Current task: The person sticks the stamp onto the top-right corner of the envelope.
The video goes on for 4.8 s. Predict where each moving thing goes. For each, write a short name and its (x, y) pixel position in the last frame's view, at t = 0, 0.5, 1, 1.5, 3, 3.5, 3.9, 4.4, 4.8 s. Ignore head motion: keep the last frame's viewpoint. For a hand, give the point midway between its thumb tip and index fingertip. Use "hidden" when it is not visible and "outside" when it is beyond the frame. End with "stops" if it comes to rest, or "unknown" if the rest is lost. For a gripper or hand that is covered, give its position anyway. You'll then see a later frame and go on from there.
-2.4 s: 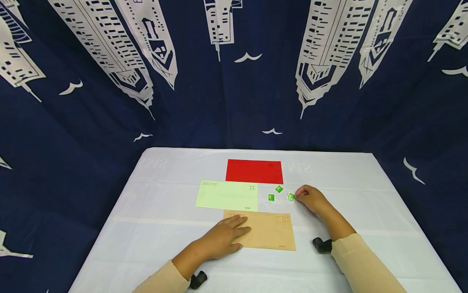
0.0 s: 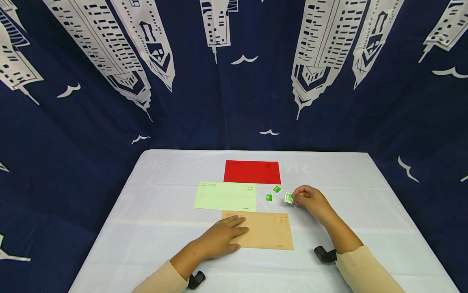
green postage stamp: (289, 198) (287, 202) (285, 205) (282, 208) (277, 216) stops
right hand: (298, 195) (296, 199) (294, 202) (290, 206) (286, 213) stops

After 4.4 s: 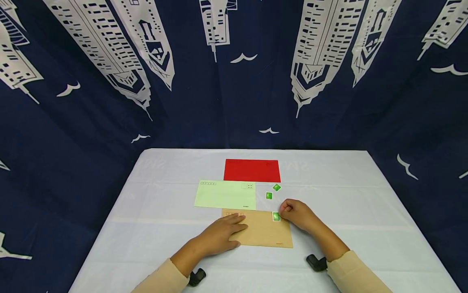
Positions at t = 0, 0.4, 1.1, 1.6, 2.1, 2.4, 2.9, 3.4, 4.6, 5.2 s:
right hand: (285, 214) (286, 213) (285, 214) (286, 214) (286, 214) (286, 213) (287, 212) (287, 210) (289, 204) (287, 200)

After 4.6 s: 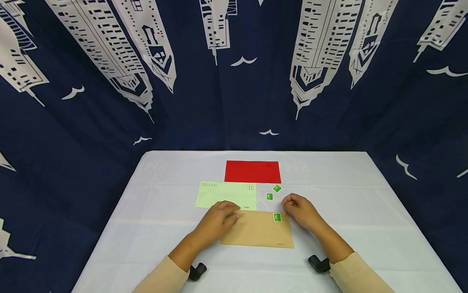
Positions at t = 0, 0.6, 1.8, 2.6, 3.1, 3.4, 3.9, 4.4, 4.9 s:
left hand: (245, 213) (235, 204) (231, 201) stops
right hand: (289, 205) (287, 200) (284, 199) (281, 197) stops

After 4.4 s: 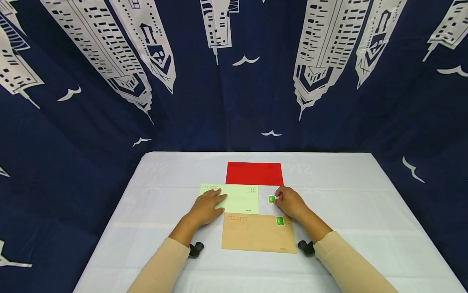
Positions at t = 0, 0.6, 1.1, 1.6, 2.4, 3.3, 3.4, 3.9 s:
green postage stamp: (272, 199) (273, 199) (272, 201) (271, 201) (267, 199) (266, 193) (266, 193) (263, 191)
right hand: (281, 199) (283, 198) (283, 199) (282, 199) (279, 196) (275, 191) stops

